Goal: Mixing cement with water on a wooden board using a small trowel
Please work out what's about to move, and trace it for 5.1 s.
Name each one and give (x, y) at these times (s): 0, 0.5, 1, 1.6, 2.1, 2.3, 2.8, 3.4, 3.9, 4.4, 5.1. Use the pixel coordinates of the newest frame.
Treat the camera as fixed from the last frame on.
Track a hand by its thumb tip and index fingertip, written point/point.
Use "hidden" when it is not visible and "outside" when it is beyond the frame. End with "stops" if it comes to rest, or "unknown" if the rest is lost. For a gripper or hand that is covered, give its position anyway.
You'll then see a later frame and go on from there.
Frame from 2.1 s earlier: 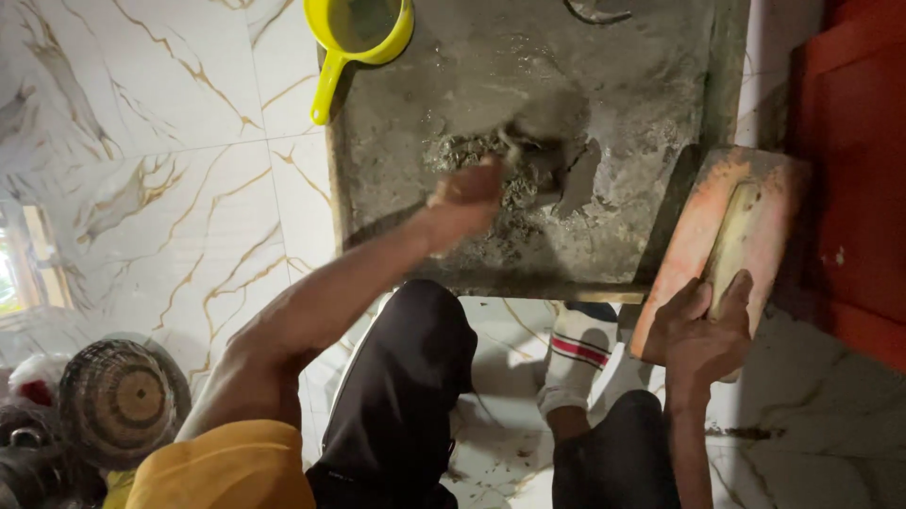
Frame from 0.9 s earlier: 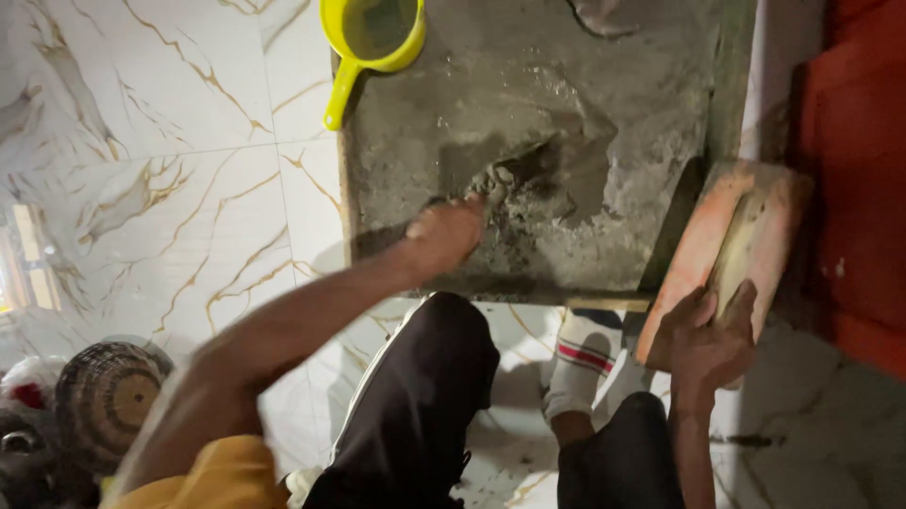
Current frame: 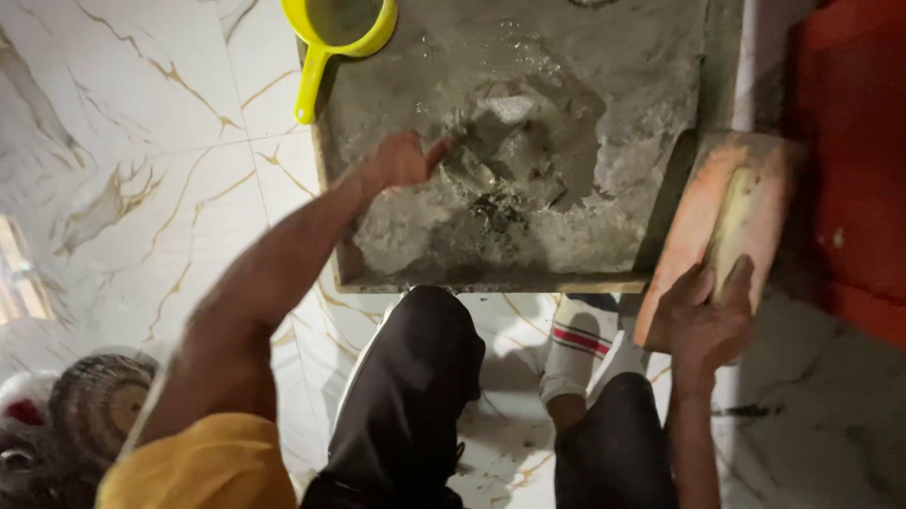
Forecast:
small trowel with green handle: (474, 131) (477, 113) (519, 101) (501, 87) (482, 127) (474, 104) (477, 111) (483, 112) (485, 109) (422, 133) (419, 225)
left hand: (452, 143)/(432, 166) (455, 120)/(420, 135) (494, 102)/(483, 98) (484, 91)/(427, 111) (464, 130)/(422, 129) (456, 121)/(406, 110) (467, 129)/(404, 114) (468, 132)/(406, 115) (476, 132)/(410, 121) (404, 147)/(348, 147) (405, 215)/(383, 232)

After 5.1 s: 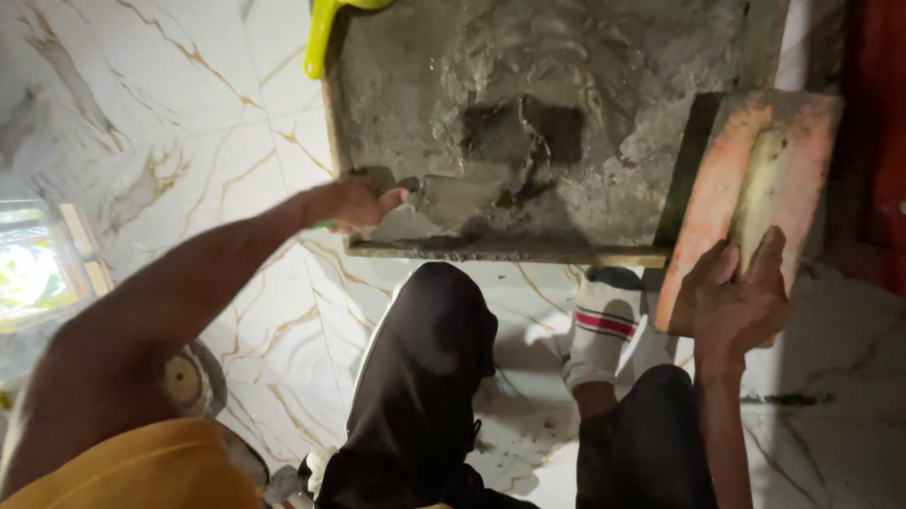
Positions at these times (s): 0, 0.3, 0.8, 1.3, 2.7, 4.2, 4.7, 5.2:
small trowel with green handle: (420, 198) (429, 138) (457, 105) (459, 78) (492, 155) (475, 155) (467, 126) outside
orange plastering float: (750, 212) (752, 206) (759, 212) (760, 213) (764, 220) (765, 224) (772, 215) (774, 215)
left hand: (404, 187)/(385, 206) (409, 158)/(403, 169) (439, 92)/(414, 153) (451, 68)/(421, 121) (482, 154)/(434, 193) (458, 140)/(443, 175) (454, 118)/(434, 169) (448, 48)/(444, 14)
right hand: (730, 244)/(775, 231) (732, 247)/(778, 231) (737, 248)/(783, 234) (742, 246)/(789, 232) (744, 255)/(790, 238) (754, 241)/(788, 233) (757, 255)/(798, 241) (753, 248)/(802, 235)

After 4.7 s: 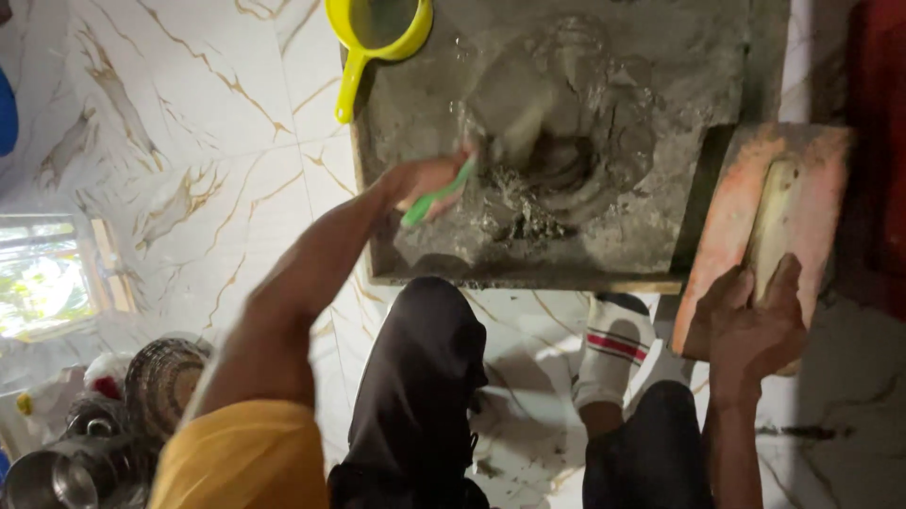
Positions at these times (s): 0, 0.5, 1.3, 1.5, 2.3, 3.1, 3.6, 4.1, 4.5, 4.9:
small trowel with green handle: (478, 153) (500, 32) (466, 112) (475, 198) (511, 177) (523, 182) (524, 192) (564, 150) (587, 111) (570, 22)
left hand: (466, 145)/(447, 191) (462, 82)/(459, 53) (441, 150)/(442, 133) (421, 218)/(439, 192) (482, 218)/(478, 206) (513, 197)/(473, 212) (490, 215)/(497, 203) (557, 163)/(515, 194) (585, 120)/(544, 129) (565, 53)/(518, 37)
right hand: (750, 277)/(788, 265) (746, 270)/(791, 259) (753, 264)/(797, 252) (751, 266)/(796, 256) (741, 267)/(790, 259) (746, 263)/(798, 247) (747, 268)/(800, 248) (750, 263)/(802, 243) (758, 264)/(815, 254) (753, 265)/(799, 248)

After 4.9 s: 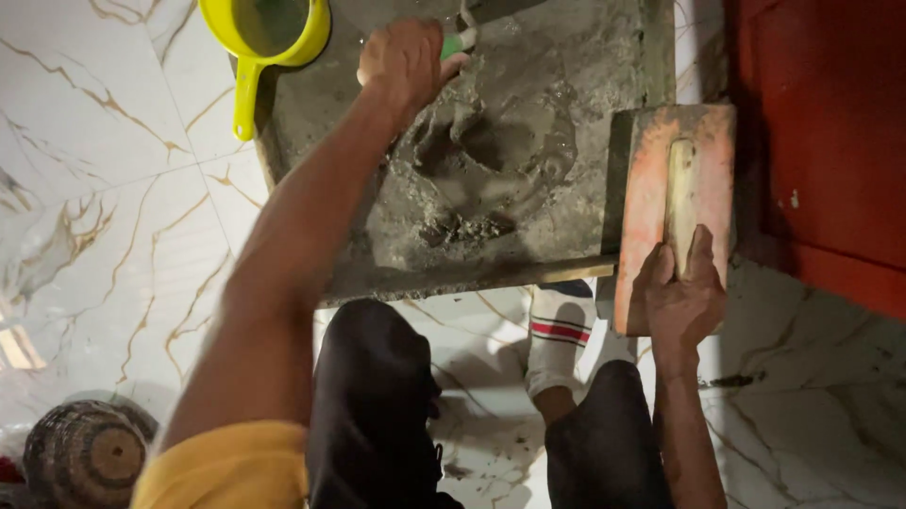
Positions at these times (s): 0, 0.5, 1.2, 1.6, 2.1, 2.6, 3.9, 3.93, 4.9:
small trowel with green handle: (469, 28) (417, 116) (344, 101) (416, 203) (421, 221) (433, 229) (393, 180) (385, 176) (444, 161)
left hand: (469, 60)/(419, 46) (396, 146)/(372, 127) (356, 147)/(326, 148) (395, 226)/(373, 216) (419, 253)/(394, 253) (426, 267)/(423, 282) (376, 205)/(379, 202) (372, 202)/(361, 210) (440, 162)/(420, 179)

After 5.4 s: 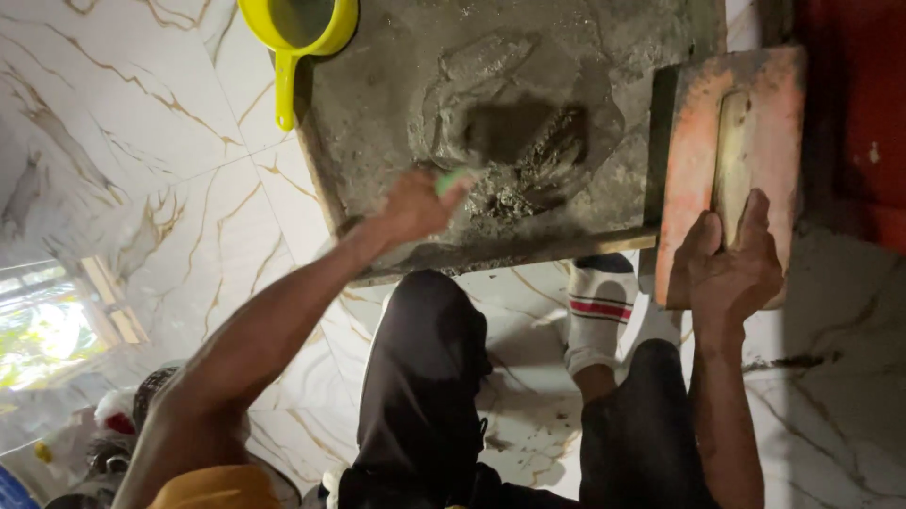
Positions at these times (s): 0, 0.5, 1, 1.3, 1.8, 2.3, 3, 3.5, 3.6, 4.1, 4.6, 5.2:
small trowel with green handle: (477, 170) (468, 193) (446, 186) (462, 220) (421, 224) (503, 192) (474, 193) (528, 186) (493, 198) (480, 173) (482, 177) (490, 152)
left hand: (459, 185)/(427, 211) (445, 203)/(411, 218) (431, 207)/(396, 212) (441, 237)/(401, 250) (384, 236)/(356, 220) (475, 214)/(450, 216) (453, 214)/(422, 222) (493, 198)/(517, 184) (471, 205)/(439, 215) (460, 164)/(413, 202) (471, 163)/(454, 176) (488, 146)/(453, 174)

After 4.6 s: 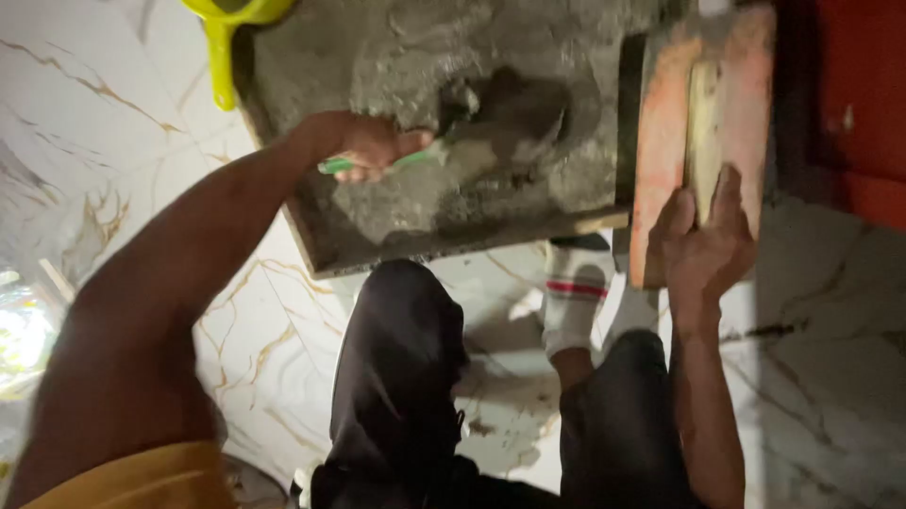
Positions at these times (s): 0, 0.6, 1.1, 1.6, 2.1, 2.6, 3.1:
small trowel with green handle: (446, 147) (454, 120) (452, 104) (417, 184) (428, 158) (440, 153) (504, 136)
left hand: (432, 132)/(418, 148) (451, 114)/(417, 145) (453, 127)/(452, 114) (391, 213)/(381, 187) (413, 197)/(390, 177) (428, 194)/(407, 182) (480, 167)/(480, 141)

